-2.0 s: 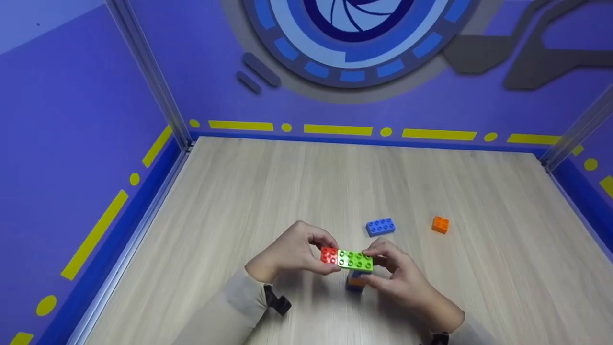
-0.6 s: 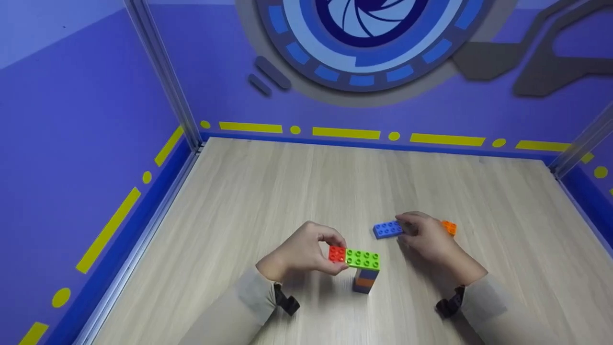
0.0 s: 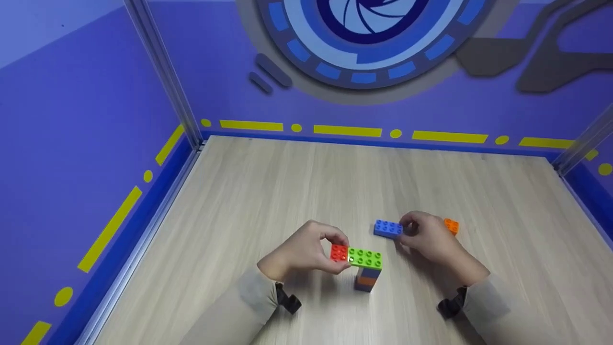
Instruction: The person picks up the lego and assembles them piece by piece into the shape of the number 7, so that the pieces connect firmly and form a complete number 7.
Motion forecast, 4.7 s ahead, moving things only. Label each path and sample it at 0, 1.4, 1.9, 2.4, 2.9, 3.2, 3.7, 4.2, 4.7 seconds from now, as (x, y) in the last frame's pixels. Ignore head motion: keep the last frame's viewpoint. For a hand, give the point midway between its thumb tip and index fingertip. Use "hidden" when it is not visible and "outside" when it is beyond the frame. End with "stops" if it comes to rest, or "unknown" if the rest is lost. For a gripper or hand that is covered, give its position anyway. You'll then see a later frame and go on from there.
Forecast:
long blue lego brick: (388, 229) (370, 230) (358, 240) (356, 241) (354, 246) (353, 246) stops
right hand: (401, 234) (388, 237) (374, 248) (372, 250) (367, 250) (364, 255) stops

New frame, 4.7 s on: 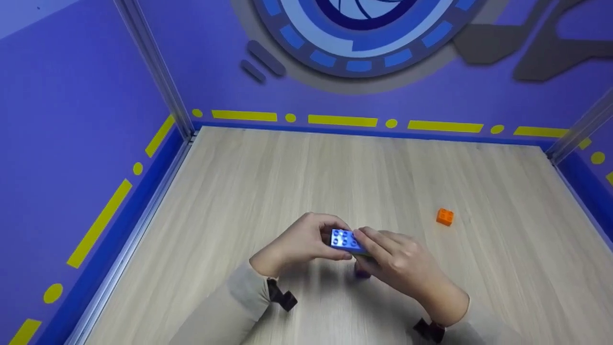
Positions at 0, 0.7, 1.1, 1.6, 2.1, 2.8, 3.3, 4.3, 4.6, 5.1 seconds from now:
small orange lego brick: (444, 217) (444, 217) (444, 217) (444, 217) (444, 217) (440, 218) (416, 211) (381, 241) (377, 244) (376, 245)
right hand: (359, 246) (359, 245) (359, 246) (368, 237) (439, 209) (442, 220) (418, 215) (388, 244) (382, 247) (378, 247)

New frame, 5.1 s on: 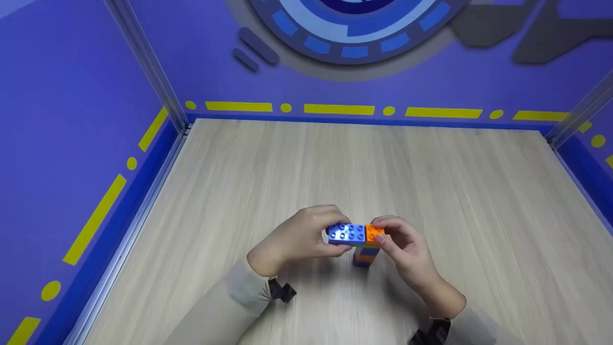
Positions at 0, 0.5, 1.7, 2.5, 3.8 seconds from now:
long blue lego brick: (347, 234) (347, 234) (346, 216) (341, 201) (333, 203)
small orange lego brick: (374, 234) (373, 234) (373, 215) (366, 200) (355, 202)
blue and orange lego column with green plate: (365, 254) (364, 255) (363, 245) (363, 234) (353, 235)
small red lego plate: hidden hidden (336, 226) (333, 209) (326, 210)
left hand: (352, 242) (352, 243) (343, 223) (339, 206) (326, 206)
right hand: (377, 236) (376, 237) (378, 224) (370, 229) (359, 248)

